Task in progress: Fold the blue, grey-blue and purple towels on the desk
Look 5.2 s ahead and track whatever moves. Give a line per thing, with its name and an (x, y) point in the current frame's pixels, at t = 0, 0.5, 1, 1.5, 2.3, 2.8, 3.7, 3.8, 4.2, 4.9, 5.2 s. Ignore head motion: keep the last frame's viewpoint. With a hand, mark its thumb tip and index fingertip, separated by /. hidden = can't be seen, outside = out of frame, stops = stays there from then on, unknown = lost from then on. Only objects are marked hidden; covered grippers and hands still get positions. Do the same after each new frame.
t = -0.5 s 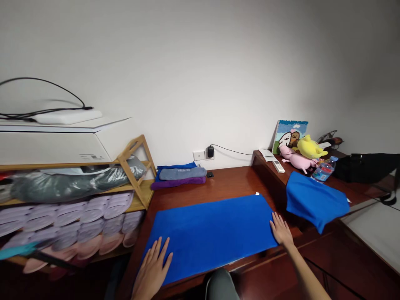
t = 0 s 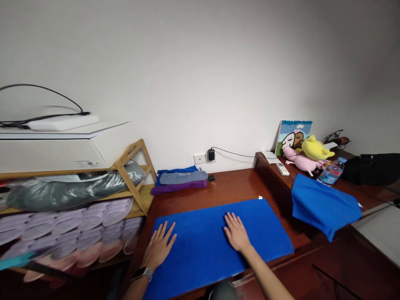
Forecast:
blue towel: (216, 242) (216, 242) (216, 242) (216, 242) (216, 242) (216, 242) (216, 242) (216, 242) (216, 242) (216, 242) (216, 232)
left hand: (175, 235)/(174, 223) (175, 237)/(171, 223) (175, 237)/(171, 223) (169, 247)/(169, 232) (163, 269)/(162, 250) (161, 249)/(162, 241) (168, 234)/(164, 222) (168, 234)/(162, 222) (166, 229)/(160, 219) (165, 229)/(158, 218) (207, 226)/(209, 223)
right hand: (225, 227)/(225, 215) (186, 230)/(188, 218) (263, 206)/(266, 200) (224, 232)/(223, 220) (248, 231)/(250, 220) (270, 227)/(268, 217) (237, 208)/(239, 200) (251, 206)/(254, 199) (259, 206)/(261, 199) (261, 199)/(259, 199) (262, 196)/(259, 196)

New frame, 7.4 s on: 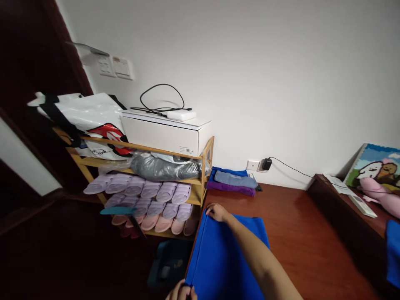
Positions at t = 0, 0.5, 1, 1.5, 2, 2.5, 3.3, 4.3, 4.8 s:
blue towel: (225, 257) (221, 253) (228, 240) (306, 277) (328, 278) (318, 284) (267, 250) (266, 247) (266, 247)
right hand: (209, 214)/(205, 216) (204, 211)/(203, 213) (283, 204)/(275, 203) (399, 245)/(378, 237) outside outside (291, 215)/(287, 217) (264, 214)/(260, 206) (283, 214)/(284, 207)

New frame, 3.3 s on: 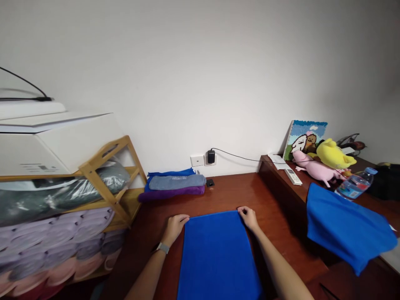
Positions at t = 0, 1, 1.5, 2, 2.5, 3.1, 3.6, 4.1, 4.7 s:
left hand: (189, 217)/(191, 218) (196, 221)/(200, 211) (200, 222)/(200, 210) (204, 222)/(206, 210) (205, 225)/(205, 212) (202, 245)/(202, 229) (202, 243)/(201, 228) (211, 236)/(209, 223) (206, 261)/(208, 243)
right hand: (239, 208)/(237, 210) (209, 218)/(206, 209) (232, 209)/(235, 200) (207, 217)/(207, 205) (231, 211)/(232, 202) (206, 239)/(206, 225) (237, 228)/(237, 216) (227, 234)/(225, 221) (208, 257)/(206, 239)

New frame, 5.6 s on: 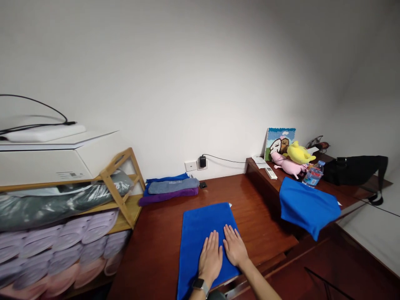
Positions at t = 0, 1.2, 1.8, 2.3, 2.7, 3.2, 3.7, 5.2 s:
blue towel: (208, 243) (208, 243) (208, 243) (208, 243) (208, 243) (213, 244) (211, 241) (306, 216)
left hand: (219, 246)/(218, 233) (188, 274)/(186, 253) (190, 254)/(187, 240) (202, 221)/(201, 212) (192, 221)/(187, 214) (183, 217)/(182, 223) (187, 213)/(185, 217) (282, 157)/(277, 158)
right hand: (223, 240)/(222, 228) (234, 246)/(234, 232) (231, 235)/(233, 223) (207, 217)/(208, 208) (224, 211)/(226, 204) (232, 206)/(232, 208) unknown

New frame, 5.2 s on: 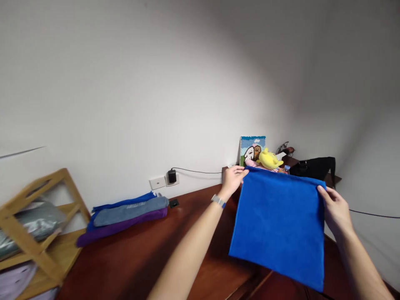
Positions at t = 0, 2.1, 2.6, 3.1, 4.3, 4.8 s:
blue towel: (280, 225) (285, 212) stops
blue towel: hidden (124, 198) (106, 185) (100, 290) outside outside
left hand: (249, 168)/(246, 169) (109, 191)/(112, 189) (102, 154)/(107, 150) (141, 243)/(150, 238) outside outside

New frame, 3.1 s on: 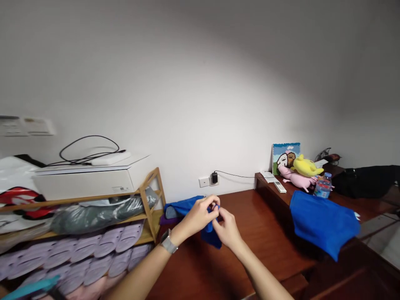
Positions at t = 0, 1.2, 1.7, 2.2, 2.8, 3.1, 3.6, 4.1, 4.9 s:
blue towel: (203, 222) (231, 259) (210, 262) (212, 280) (224, 246) stops
grey-blue towel: (171, 213) (171, 213) (171, 213) (171, 213) (194, 218) (198, 208) (192, 205) (187, 205) (186, 209)
left hand: (214, 207)/(218, 206) (183, 257)/(185, 254) (148, 273)/(154, 262) unknown
right hand: (211, 215)/(210, 216) (252, 209)/(254, 209) (279, 209)/(272, 209) (260, 257)/(257, 251) (251, 251)/(251, 241) (251, 252)/(251, 242) (251, 252)/(251, 242) (251, 252)/(250, 243) (257, 254)/(256, 244)

